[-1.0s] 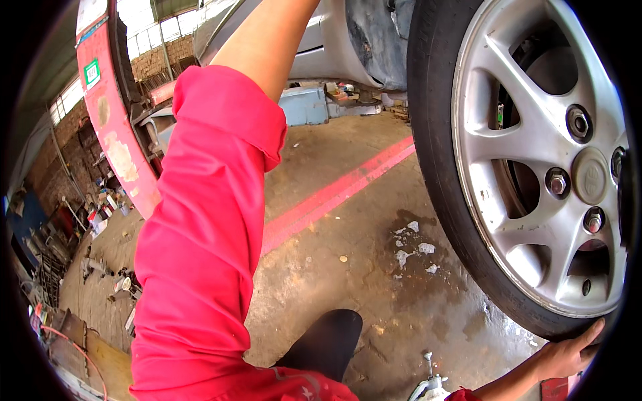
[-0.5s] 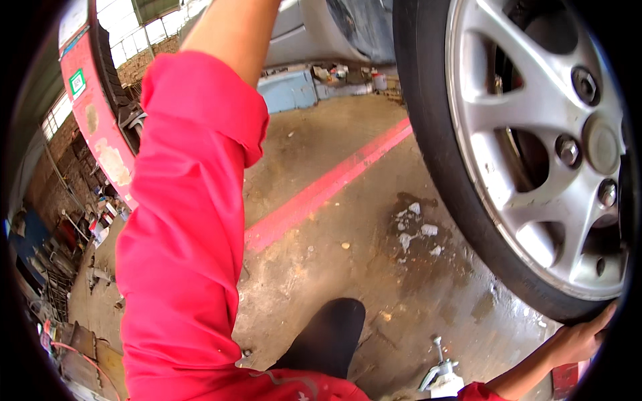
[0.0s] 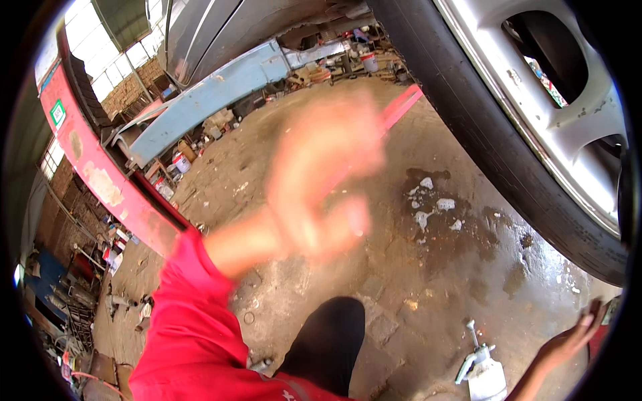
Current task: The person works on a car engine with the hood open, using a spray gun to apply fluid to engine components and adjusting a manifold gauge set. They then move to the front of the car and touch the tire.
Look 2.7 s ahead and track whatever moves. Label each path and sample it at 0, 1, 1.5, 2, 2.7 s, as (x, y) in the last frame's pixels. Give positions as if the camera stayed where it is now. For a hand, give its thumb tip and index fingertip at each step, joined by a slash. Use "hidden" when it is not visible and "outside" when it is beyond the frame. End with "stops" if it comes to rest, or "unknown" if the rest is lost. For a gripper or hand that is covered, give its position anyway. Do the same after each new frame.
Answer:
white pump spray bottle: (485, 375) (485, 375) (485, 375) (481, 373) outside
left hand: (370, 210)/(384, 158) (346, 318)/(360, 310) (408, 346)/(430, 343) (426, 361)/(451, 355) (248, 394)/(274, 381)

